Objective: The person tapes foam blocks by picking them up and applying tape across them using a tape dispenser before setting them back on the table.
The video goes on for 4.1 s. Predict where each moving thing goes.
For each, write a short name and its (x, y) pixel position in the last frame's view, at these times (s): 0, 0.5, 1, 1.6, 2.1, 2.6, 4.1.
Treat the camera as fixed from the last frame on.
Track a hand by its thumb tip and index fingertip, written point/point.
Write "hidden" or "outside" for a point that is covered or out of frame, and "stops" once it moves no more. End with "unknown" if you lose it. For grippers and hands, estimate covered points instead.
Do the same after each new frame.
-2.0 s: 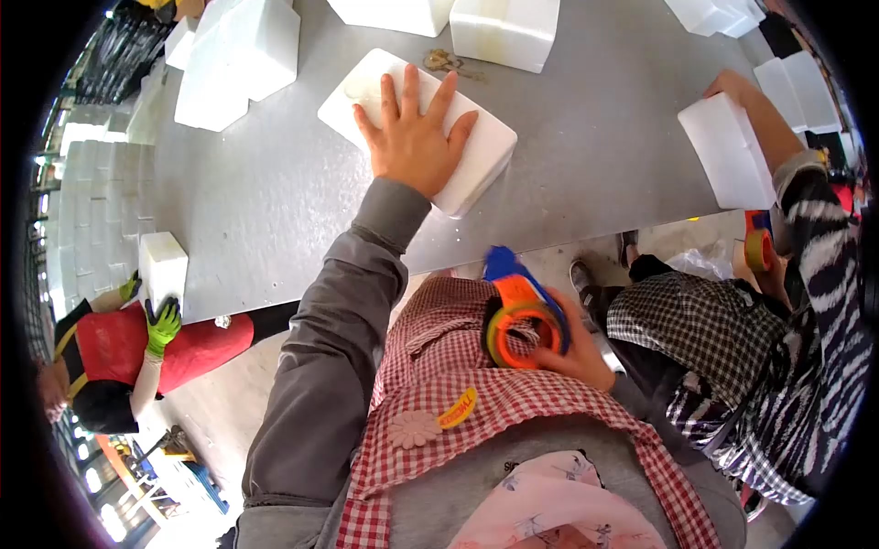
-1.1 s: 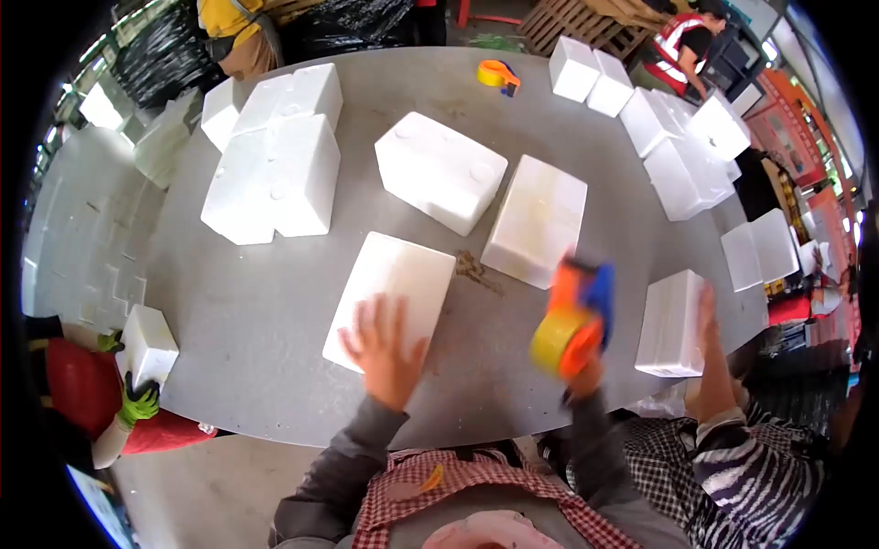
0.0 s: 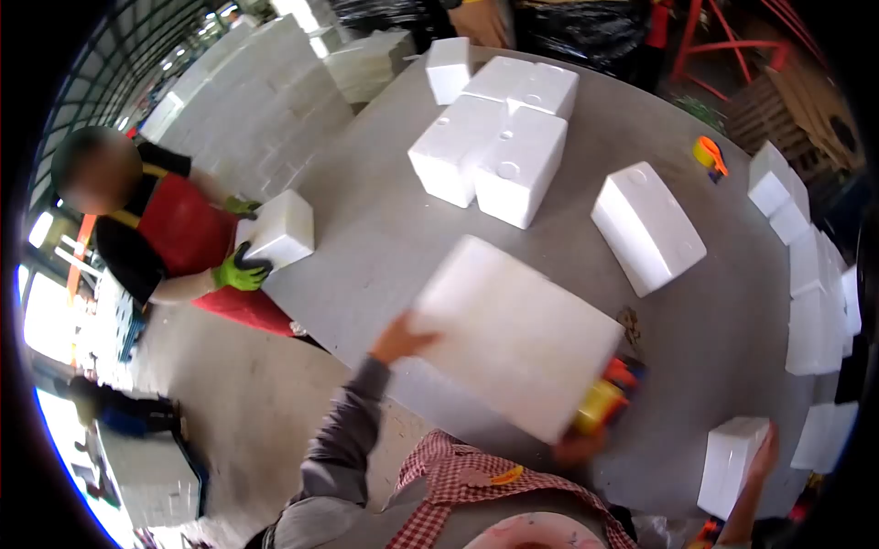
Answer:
blue and orange tape dispenser: (607, 394) (688, 328) (674, 382) (599, 507) (543, 474) (564, 526) (439, 503)
white foam box: (481, 310) (312, 229) (312, 229) (312, 229) (312, 229) (312, 229) hidden
white foam box: (556, 364) (362, 256) stops
white foam box: (648, 226) (648, 226) (627, 312) (543, 398) (543, 398) (553, 414) (539, 403)
left hand: (437, 337)/(426, 318) (582, 208)/(567, 182) (585, 258)/(583, 268) (608, 466)/(605, 477) (513, 341)/(518, 335) (510, 429)/(560, 397) (547, 442)/(574, 429)
right hand: (778, 421)/(777, 415) (672, 347)/(677, 317) (664, 406)/(663, 380) (576, 538)/(624, 533) (536, 523)/(551, 491) (543, 548)/(571, 539) (427, 508)/(465, 505)

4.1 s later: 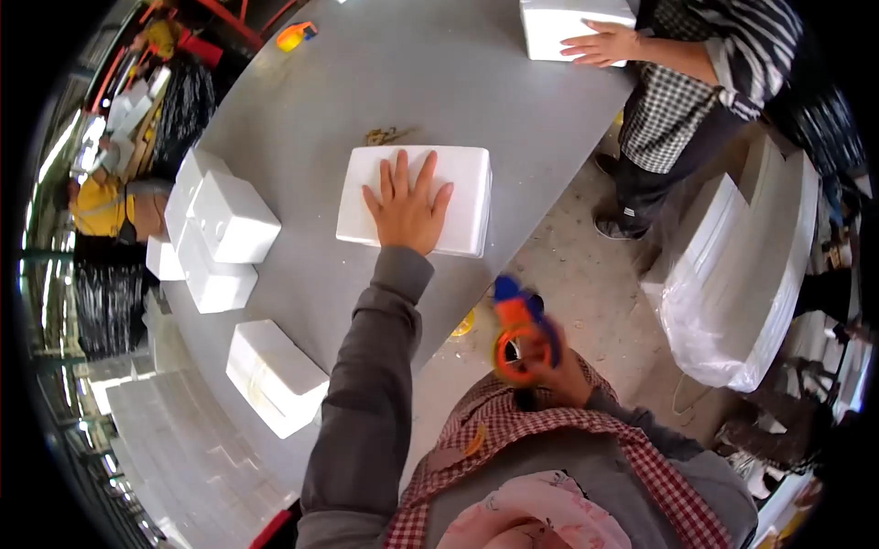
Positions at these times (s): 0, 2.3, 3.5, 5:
blue and orange tape dispenser: (523, 329) (455, 47) (472, 189) (299, 152)
white foam box: (415, 200) (402, 44) (371, 84) (151, 347)
white foam box: (574, 27) (574, 27) (574, 27) (333, 170)
left hand: (444, 187)/(429, 156) (341, 72)/(324, 53) (409, 100)/(386, 79) (263, 201)/(225, 208)
right hand: (528, 346)/(533, 298) (466, 51)/(471, 43) (503, 203)/(474, 170) (321, 134)/(302, 144)

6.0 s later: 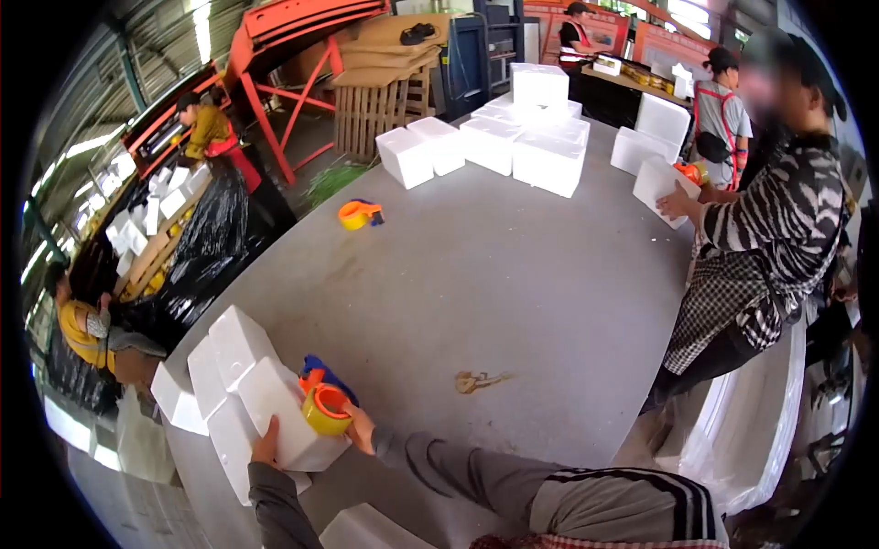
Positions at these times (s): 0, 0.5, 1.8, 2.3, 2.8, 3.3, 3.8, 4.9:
blue and orange tape dispenser: (325, 397) (545, 376) (587, 483) (647, 454) (613, 467) (605, 495) (580, 542) (568, 465)
white foam box: (288, 412) (479, 425) (534, 494) (580, 449) (560, 433) (562, 460) (551, 463) (525, 444)
left hand: (270, 417)/(274, 416) (507, 445)/(485, 446) (459, 446)/(444, 439) (557, 471)/(551, 428) (549, 437)/(531, 412) (589, 484)/(560, 469) (597, 460)/(589, 437) (486, 447)/(482, 421)
right hand: (340, 402)/(329, 402) (572, 375)/(543, 377) (624, 491)/(604, 475) (660, 470)/(667, 449) (617, 485)/(628, 458) (609, 515)/(617, 491) (597, 543)/(597, 515) (598, 479)/(576, 463)

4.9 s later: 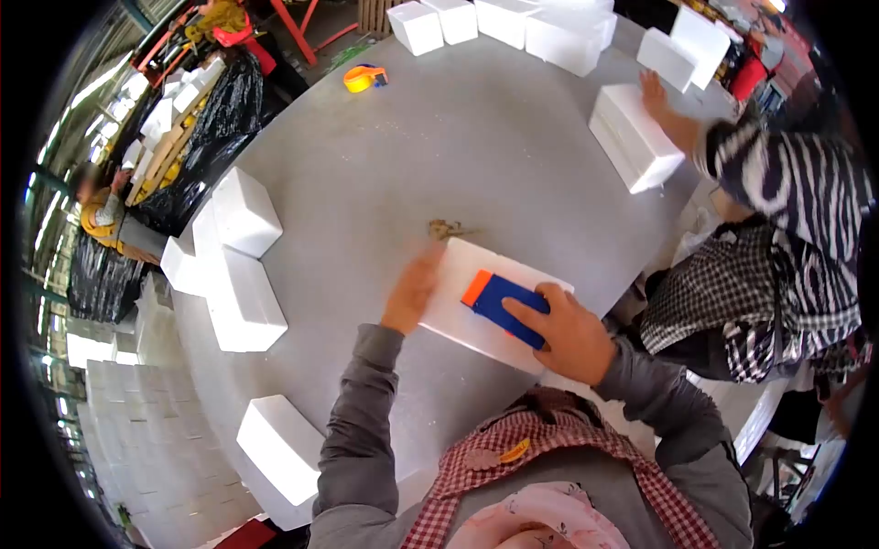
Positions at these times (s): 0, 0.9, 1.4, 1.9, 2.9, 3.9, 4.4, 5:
blue and orange tape dispenser: (505, 307) (567, 303) (589, 331) (564, 422) (267, 292) (553, 296) (456, 397) (447, 384)
white foam box: (494, 305) (460, 248) (444, 277) (272, 458) stops
white foam box: (247, 302) (247, 302) (247, 302) (247, 302) (241, 311) (442, 339) stops
left hand: (433, 279)/(434, 251) (491, 282)/(458, 260) (561, 299)/(527, 270) (490, 333)/(435, 300) (225, 332)/(232, 323) (407, 394)/(423, 374) (391, 371)/(412, 357) (371, 310)/(357, 290)
right hand: (542, 340)/(513, 305) (567, 327)/(584, 300) (597, 352)/(604, 322) (599, 429)/(576, 401) (281, 301)/(275, 300) (565, 325)/(566, 274) (516, 423)/(473, 412) (487, 414)/(456, 376)

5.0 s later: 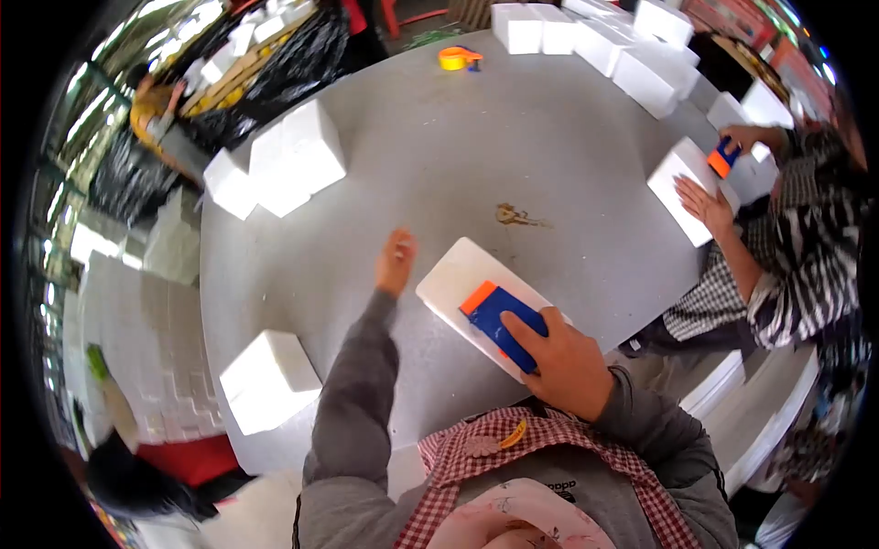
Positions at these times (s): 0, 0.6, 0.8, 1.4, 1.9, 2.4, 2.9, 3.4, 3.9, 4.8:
blue and orange tape dispenser: (504, 324) (594, 317) (581, 336) (521, 395) (485, 408) (489, 329) (509, 281) (602, 302) (590, 289) (616, 388)
white foam box: (483, 302) (529, 272) (528, 259) (493, 299) (489, 314) (473, 282) (498, 296) (485, 248) (485, 245) (263, 345)
left hand: (423, 258)/(415, 236) (518, 264)/(540, 229) (515, 254)/(534, 226) (505, 325)/(490, 294) (517, 319)/(518, 288) (452, 282)/(468, 289) (448, 253)/(448, 236) (497, 240)/(483, 205) (543, 298)/(544, 260) (470, 310)/(427, 274)
right hand: (532, 364)/(517, 316) (591, 344)/(612, 314) (577, 358)/(599, 335) (524, 409)/(546, 386) (490, 444)/(507, 409) (515, 376)/(501, 337) (537, 325)/(516, 285) (608, 327)/(620, 298) (593, 314)/(604, 291) (623, 410)/(605, 377)

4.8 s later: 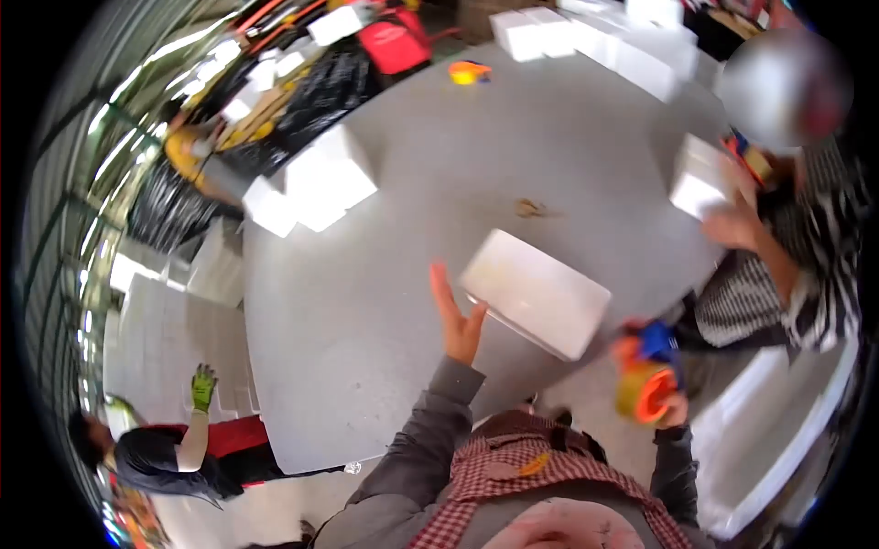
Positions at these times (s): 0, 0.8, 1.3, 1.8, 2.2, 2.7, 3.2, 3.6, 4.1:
blue and orange tape dispenser: (646, 371) (410, 227) (562, 193) (372, 259) (362, 219) (509, 168) (533, 243) (598, 288) (619, 207)
white foam box: (707, 178) (707, 178) (494, 232) (298, 339) (298, 339) (298, 339) hidden hidden hidden
white foam box: (313, 194) (313, 194) (313, 194) (313, 194) (302, 280) (424, 266) (449, 245) (498, 302) (525, 300)
white foam box: (345, 166) (345, 166) (345, 166) (345, 166) (343, 255) (458, 202) (474, 181) stops
left hand: (493, 301)/(451, 270) (361, 191)/(366, 193) (476, 220)/(456, 222) (249, 277)/(240, 278) (266, 270)/(283, 268) (394, 257)/(410, 253) (403, 224)/(408, 218) (448, 303)/(444, 289) (510, 312)/(483, 276)
right hand: (654, 394)/(634, 361) (423, 229)/(426, 217) (584, 195)/(569, 196) (379, 270)/(368, 265) (377, 224)/(367, 225) (520, 176)/(501, 174) (543, 264)/(531, 253) (604, 307)/(586, 290) (634, 247)/(603, 224)

